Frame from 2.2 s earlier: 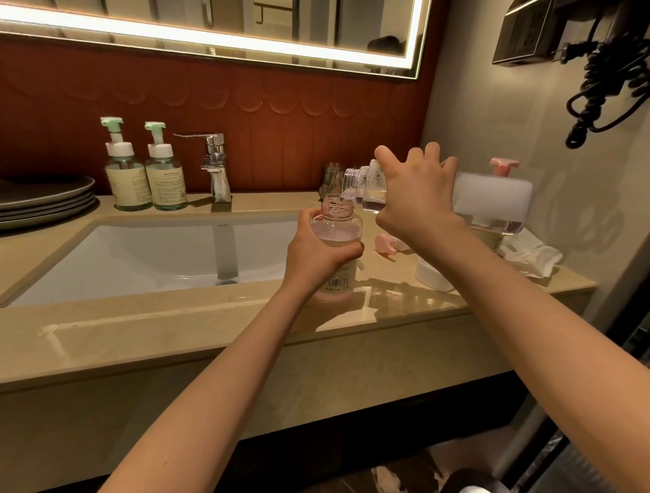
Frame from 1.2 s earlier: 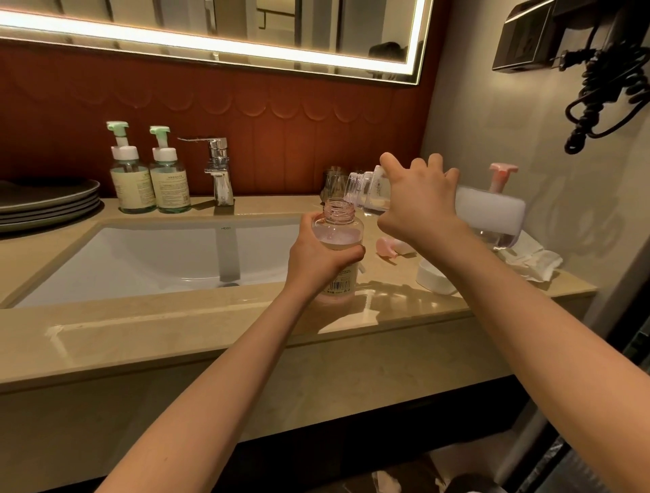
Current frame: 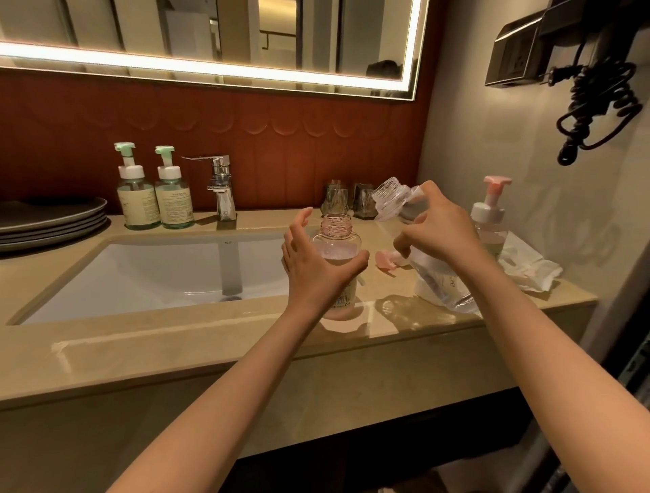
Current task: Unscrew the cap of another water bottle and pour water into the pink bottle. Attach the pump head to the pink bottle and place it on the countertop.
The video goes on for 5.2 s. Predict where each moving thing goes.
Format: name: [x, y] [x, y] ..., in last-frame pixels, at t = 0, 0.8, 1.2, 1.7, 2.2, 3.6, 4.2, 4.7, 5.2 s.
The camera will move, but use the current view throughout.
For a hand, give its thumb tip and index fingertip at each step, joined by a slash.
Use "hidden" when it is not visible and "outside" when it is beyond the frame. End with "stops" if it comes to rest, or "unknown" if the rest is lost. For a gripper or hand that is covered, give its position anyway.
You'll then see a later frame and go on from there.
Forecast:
pink bottle with label: [337, 266] [331, 268] [331, 268] [331, 268] [331, 268] [328, 263] [315, 261] [318, 260] [322, 267]
pink and white pump head: [394, 260] [394, 260] [404, 252] [406, 254] [405, 252] [264, 165] [271, 174] [312, 179] [322, 198]
clear square water bottle: [432, 252] [474, 253] [481, 255] [473, 253] stops
left hand: [371, 250]/[313, 207] [405, 284]/[409, 246] [408, 261]/[397, 237] [412, 242]/[408, 234] [401, 255]/[399, 239] [254, 175]/[279, 144] [259, 181]/[294, 161] [294, 207]/[338, 193] [333, 215]/[315, 196]
right hand: [398, 250]/[410, 203] [454, 236]/[485, 194] [468, 235]/[512, 208] [455, 240]/[513, 208] [464, 230]/[523, 204] [302, 262]/[339, 228] [291, 264]/[322, 224] [293, 260]/[323, 223] [299, 257]/[329, 226]

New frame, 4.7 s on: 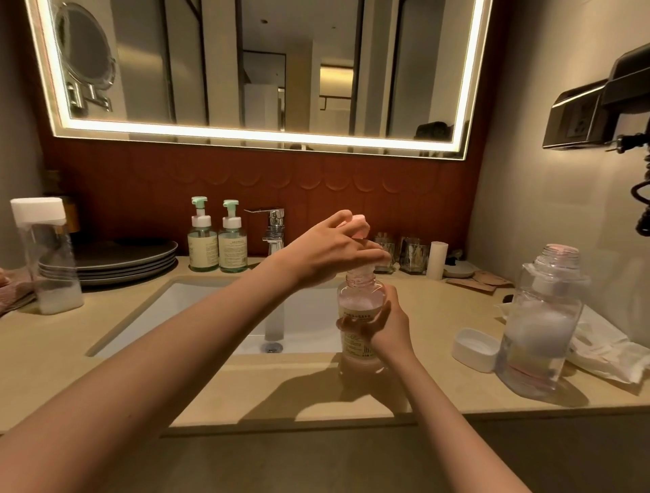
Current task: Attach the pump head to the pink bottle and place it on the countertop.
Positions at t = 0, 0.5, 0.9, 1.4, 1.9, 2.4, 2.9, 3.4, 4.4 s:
pink bottle with label: [362, 320] [365, 327] [361, 328] [359, 331] [363, 331] [352, 320] [343, 281] [329, 258] [309, 252]
pink and white pump head: [360, 242] [369, 261] [360, 260] [364, 262] [361, 263] [358, 251] [343, 224] [338, 217] [310, 219]
left hand: [341, 267]/[385, 257] [379, 278]/[362, 259] [376, 280]/[349, 249] [399, 281]/[385, 251] [367, 286]/[361, 248] [370, 270]/[356, 229] [343, 289]/[340, 264] [338, 256]/[326, 244] [316, 253]/[296, 242]
right hand: [336, 318]/[368, 282] [342, 315]/[374, 285] [337, 322]/[371, 284] [336, 328]/[369, 282] [338, 323]/[361, 288] [344, 320]/[342, 283] [335, 284]/[336, 254] [333, 258]/[350, 240] [311, 257]/[323, 238]

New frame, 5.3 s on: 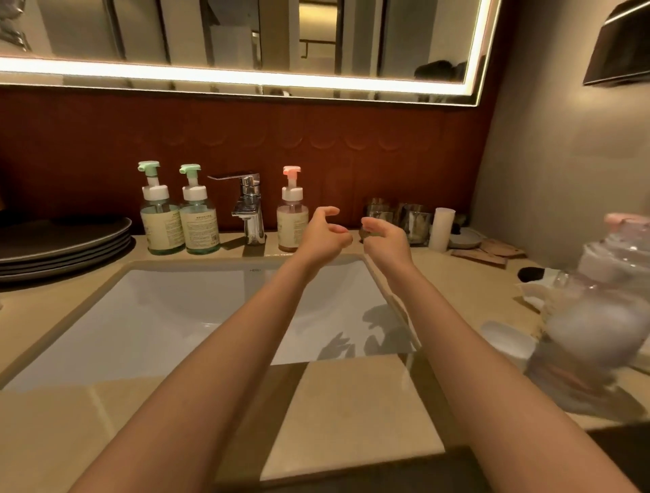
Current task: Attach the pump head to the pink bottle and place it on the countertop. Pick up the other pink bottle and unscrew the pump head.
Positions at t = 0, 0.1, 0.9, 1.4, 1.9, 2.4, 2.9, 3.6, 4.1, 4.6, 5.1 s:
clear square water bottle: [594, 325] [594, 325] [593, 338] [598, 322] [514, 250] [453, 266] [463, 266] stops
pink bottle with label: hidden hidden hidden outside outside [588, 326] [583, 309] [411, 330] [360, 349] [352, 337] [359, 336]
pink and white pump head: [610, 247] [610, 247] hidden hidden hidden [619, 244] [597, 226] [425, 232] [364, 244] [367, 239] [382, 243]
left hand: [351, 238]/[339, 211] [369, 238]/[357, 210] outside/[574, 258] outside/[597, 250] [558, 214]/[503, 191] [485, 245]/[435, 221] [501, 223]/[465, 180] [446, 320]/[387, 259] [377, 338]/[354, 274] [375, 322]/[348, 269] [386, 321]/[357, 265]
right hand: [368, 244]/[362, 217] [388, 235]/[383, 207] outside outside [593, 212]/[607, 198] [585, 263]/[644, 250] [556, 267]/[621, 245] [392, 240]/[424, 248] [359, 267]/[372, 224] [332, 269]/[374, 224] [340, 264]/[389, 241]

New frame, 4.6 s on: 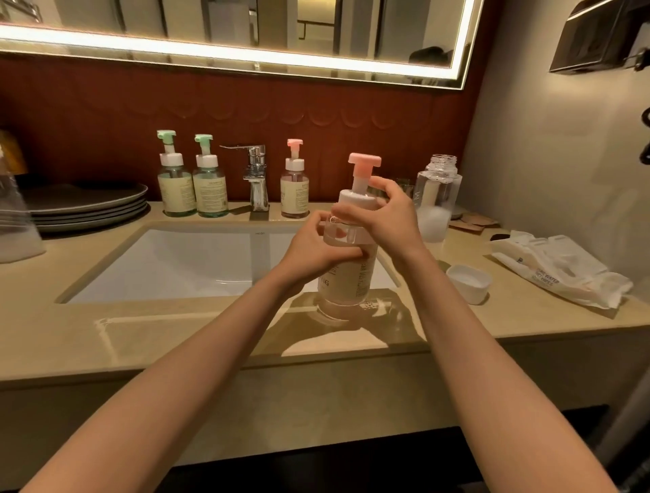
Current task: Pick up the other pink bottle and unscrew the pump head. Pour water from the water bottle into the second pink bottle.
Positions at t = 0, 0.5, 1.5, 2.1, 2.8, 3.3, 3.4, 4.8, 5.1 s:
clear square water bottle: [433, 211] [433, 211] [433, 211] [433, 211] [433, 211] [433, 211] [429, 217] [364, 190] [358, 185]
pink bottle with label: [346, 260] [351, 260] [364, 259] [402, 256] [414, 260] [356, 253] [346, 252] [291, 255] [286, 256]
pink and white pump head: [360, 187] [371, 189] [452, 93] [486, 210] [477, 268] [497, 274] stops
left hand: [364, 251]/[344, 214] [372, 251]/[351, 211] [384, 258]/[372, 229] [423, 248]/[395, 220] [436, 256]/[407, 223] [376, 245]/[348, 212] [366, 243]/[338, 214] [314, 241]/[278, 208] [307, 241]/[273, 210]
right hand: [332, 207]/[366, 178] [338, 205]/[377, 190] [426, 114]/[455, 107] [485, 229]/[510, 206] [480, 252]/[495, 249] [404, 198]/[457, 194] [399, 200]/[446, 196] [338, 209]/[345, 164] [333, 208]/[334, 163]

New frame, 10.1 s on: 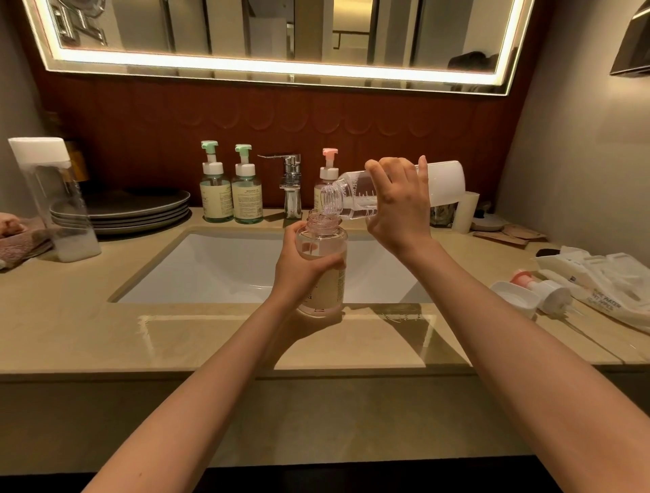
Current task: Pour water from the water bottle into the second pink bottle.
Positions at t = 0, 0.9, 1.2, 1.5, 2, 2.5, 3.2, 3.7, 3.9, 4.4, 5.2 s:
clear square water bottle: [396, 189] [396, 186] [396, 187] [396, 187] [396, 187] [396, 186] [397, 184] [398, 182] [398, 180] stops
right hand: [378, 209]/[369, 172] [378, 209]/[368, 170] [378, 208]/[370, 170] [379, 208]/[369, 170] [379, 207]/[369, 169] [381, 203]/[368, 166] [379, 198]/[368, 164] [378, 199]/[366, 162] [380, 196]/[365, 159] stops

